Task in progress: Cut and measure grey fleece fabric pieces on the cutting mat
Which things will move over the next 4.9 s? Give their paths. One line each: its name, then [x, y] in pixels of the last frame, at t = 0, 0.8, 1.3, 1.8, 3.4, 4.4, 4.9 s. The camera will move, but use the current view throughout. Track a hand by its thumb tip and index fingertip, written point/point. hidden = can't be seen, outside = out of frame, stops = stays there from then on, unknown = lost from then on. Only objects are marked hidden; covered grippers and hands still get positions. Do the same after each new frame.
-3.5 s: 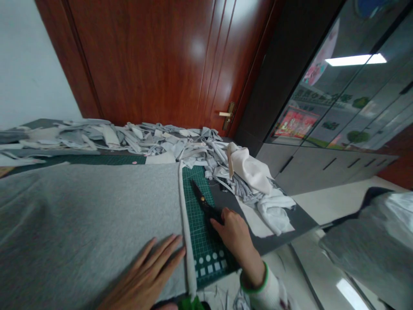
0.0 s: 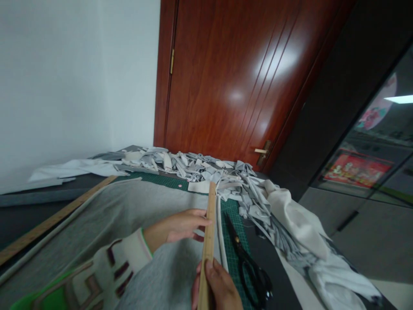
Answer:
short wooden ruler: [208, 245] [202, 253] [207, 250] [212, 247] [211, 228] [212, 246] [218, 249]

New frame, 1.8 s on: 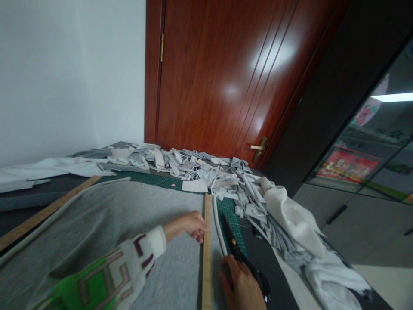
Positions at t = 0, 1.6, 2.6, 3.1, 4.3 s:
short wooden ruler: [207, 250] [206, 231] [208, 250] [214, 252] [222, 248]
left hand: [211, 231]/[208, 234] [215, 234]/[202, 238] [208, 245]/[212, 223] [215, 270]/[217, 222] [225, 265]/[224, 225]
right hand: [226, 271]/[221, 269] [217, 188]/[217, 185] [223, 228]/[220, 225] [227, 242]/[222, 227] [241, 267]/[246, 272]

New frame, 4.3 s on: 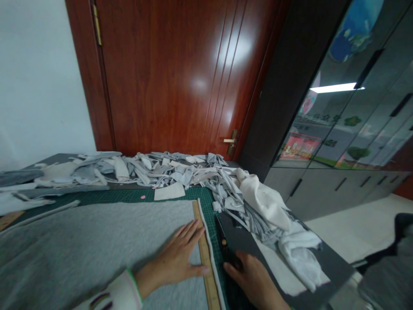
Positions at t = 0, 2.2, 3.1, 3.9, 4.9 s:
black tailor's scissors: [228, 251] [250, 210] stops
short wooden ruler: [206, 256] hidden [206, 262] [206, 268] [202, 265]
small pink tailor's chalk: [143, 197] [148, 194] [199, 217] hidden hidden
left hand: [210, 273]/[205, 229] [205, 273]/[208, 235] [210, 279]/[205, 228] [206, 259]/[205, 238] [200, 255]/[201, 234]
right hand: [227, 267]/[232, 269] [148, 199]/[150, 200] [200, 216]/[201, 217] [205, 213]/[203, 214] [205, 215]/[204, 215]

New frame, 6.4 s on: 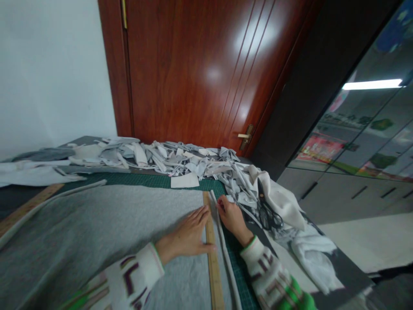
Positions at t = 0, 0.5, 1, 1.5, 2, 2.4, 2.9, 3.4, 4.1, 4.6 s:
short wooden ruler: [212, 248] [212, 252] [212, 252] [210, 243] [209, 241] [210, 241] [211, 248] [213, 248] [213, 254] [213, 259]
small pink tailor's chalk: hidden [215, 204] [212, 198] [210, 198] [210, 197] [210, 196] [210, 196] [210, 198] [214, 218] [214, 227]
left hand: [213, 251]/[211, 215] [211, 236]/[209, 215] [211, 235]/[209, 214] [208, 230]/[209, 215] [206, 213]/[209, 203] [205, 212]/[208, 201] [208, 211]/[208, 206] [209, 212]/[209, 205] [208, 213]/[211, 202] [209, 211]/[211, 200]
right hand: [219, 206]/[217, 206] [216, 203]/[215, 202] [211, 197]/[210, 200] [207, 194]/[209, 199] [211, 194]/[209, 200] [209, 194]/[210, 199] [207, 195]/[210, 197] [208, 200]/[211, 201] [215, 216]/[214, 220] [217, 227]/[216, 231]

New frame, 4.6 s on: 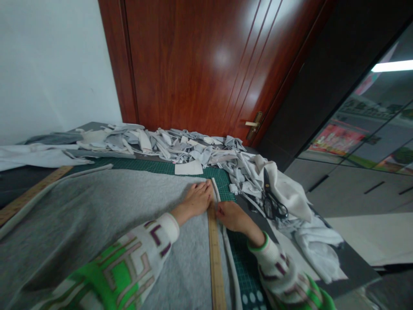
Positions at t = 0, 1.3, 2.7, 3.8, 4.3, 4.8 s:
large grey fleece piece: [126, 215] [126, 215] [126, 215] [126, 215] [113, 249] [116, 252]
left hand: [211, 197]/[214, 187] [210, 195]/[212, 187] [224, 282]/[214, 224] [224, 283]/[218, 227] [221, 284]/[216, 233] unknown
right hand: [219, 212]/[218, 215] [224, 233]/[216, 233] [223, 241]/[220, 241] [230, 251]/[231, 261] [232, 255]/[233, 265] [232, 251]/[232, 260]

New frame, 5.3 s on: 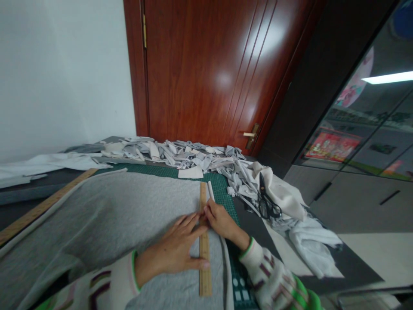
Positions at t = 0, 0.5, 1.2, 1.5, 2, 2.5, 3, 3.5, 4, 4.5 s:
short wooden ruler: [204, 238] [205, 237] [210, 236] [214, 235] [215, 233] stops
small pink tailor's chalk: hidden hidden hidden hidden hidden [219, 208] [217, 208] [218, 222] [221, 247] [223, 249]
left hand: [209, 269]/[209, 227] [209, 269]/[209, 228] [215, 269]/[213, 227] [220, 265]/[215, 221] [222, 264]/[215, 220] [224, 263]/[215, 219] [224, 264]/[214, 219] [224, 265]/[214, 220] [222, 264]/[215, 221] [220, 249]/[216, 220]
right hand: [206, 207]/[204, 211] [222, 205]/[220, 207] [225, 205]/[223, 207] [225, 206]/[224, 208] [223, 208]/[221, 211] [220, 207]/[219, 211] [219, 207]/[218, 211] [220, 221]/[219, 226] [224, 246]/[222, 252] [224, 245]/[226, 255]

